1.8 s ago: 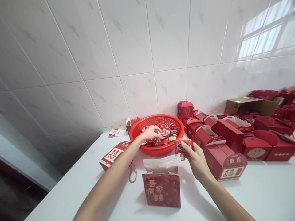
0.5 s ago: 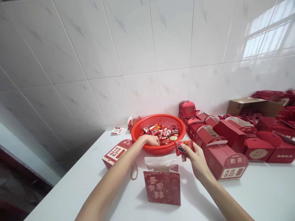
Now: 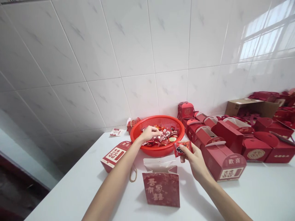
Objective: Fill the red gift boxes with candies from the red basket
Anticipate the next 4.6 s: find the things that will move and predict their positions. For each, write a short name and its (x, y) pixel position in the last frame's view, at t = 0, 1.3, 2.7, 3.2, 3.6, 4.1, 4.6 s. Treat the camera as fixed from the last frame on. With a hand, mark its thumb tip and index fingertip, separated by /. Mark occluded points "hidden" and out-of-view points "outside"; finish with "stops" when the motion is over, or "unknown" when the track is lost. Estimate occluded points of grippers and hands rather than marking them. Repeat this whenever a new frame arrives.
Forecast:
left hand: (165, 133)/(159, 138) (153, 141)/(153, 134) (158, 155)/(159, 160) (161, 162)/(168, 159) (153, 169)/(158, 161) (156, 174)/(160, 158) (151, 168)/(152, 145)
right hand: (179, 143)/(178, 145) (176, 145)/(176, 148) (176, 147)/(175, 148) (177, 147)/(178, 147) (183, 145)/(182, 142) (168, 161)/(166, 154) (166, 167)/(166, 146)

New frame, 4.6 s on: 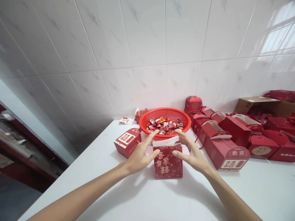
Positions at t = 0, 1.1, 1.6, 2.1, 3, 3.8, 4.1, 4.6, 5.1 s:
dark red patterned gift bag with gold characters: (168, 161) (168, 162) (211, 163) (260, 165) (264, 160) stops
red gift box with tan rope handles: (128, 142) (128, 142) (128, 142) (135, 147) (156, 163) (160, 159) (158, 169) (158, 168) (161, 162)
left hand: (159, 150)/(160, 131) (158, 150)/(163, 147) (131, 137)/(126, 128) unknown
right hand: (173, 150)/(173, 133) (174, 146)/(174, 151) unknown

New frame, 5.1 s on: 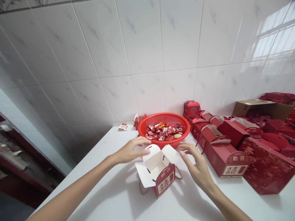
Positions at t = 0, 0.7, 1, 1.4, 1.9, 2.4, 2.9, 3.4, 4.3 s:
red and white wrapped candies: hidden hidden hidden hidden (161, 122) (187, 143) stops
left hand: (150, 153)/(153, 144) (168, 146)/(176, 136) (169, 142)/(170, 141) (169, 130)/(167, 131) (163, 123)/(160, 126) (181, 141)/(179, 144) (180, 133)/(180, 135) (181, 125)/(182, 120) unknown
right hand: (181, 151)/(178, 149) (181, 154)/(178, 156) (182, 154)/(178, 156) (182, 153)/(178, 156) (182, 153)/(179, 156) (187, 145)/(184, 145) (186, 145)/(188, 149) (189, 143)/(186, 144) (189, 143)/(186, 140)

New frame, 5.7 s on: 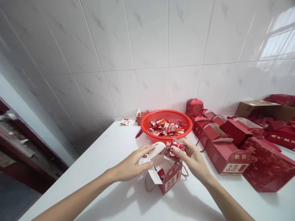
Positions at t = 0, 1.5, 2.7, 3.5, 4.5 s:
red gift box with tan rope handles: (165, 170) (165, 171) (165, 169) (199, 107) (197, 109)
left hand: (154, 163)/(159, 146) (159, 164)/(161, 147) (161, 164)/(165, 153) (160, 168)/(162, 166) (159, 177)/(163, 175)
right hand: (175, 147)/(171, 143) (168, 165)/(165, 153) (166, 180)/(169, 154) (196, 107)/(205, 102) (188, 106)/(204, 97)

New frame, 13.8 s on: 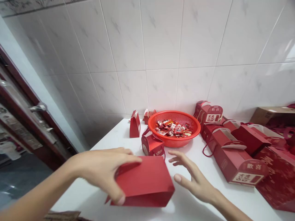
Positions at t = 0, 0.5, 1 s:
plain red gift box with gold handle: (142, 181) (179, 166) (179, 156)
left hand: (117, 204)/(139, 167) (178, 146)/(178, 141) (160, 136)/(164, 132)
right hand: (175, 178)/(169, 155) (178, 173)/(174, 149) (189, 148)/(181, 145)

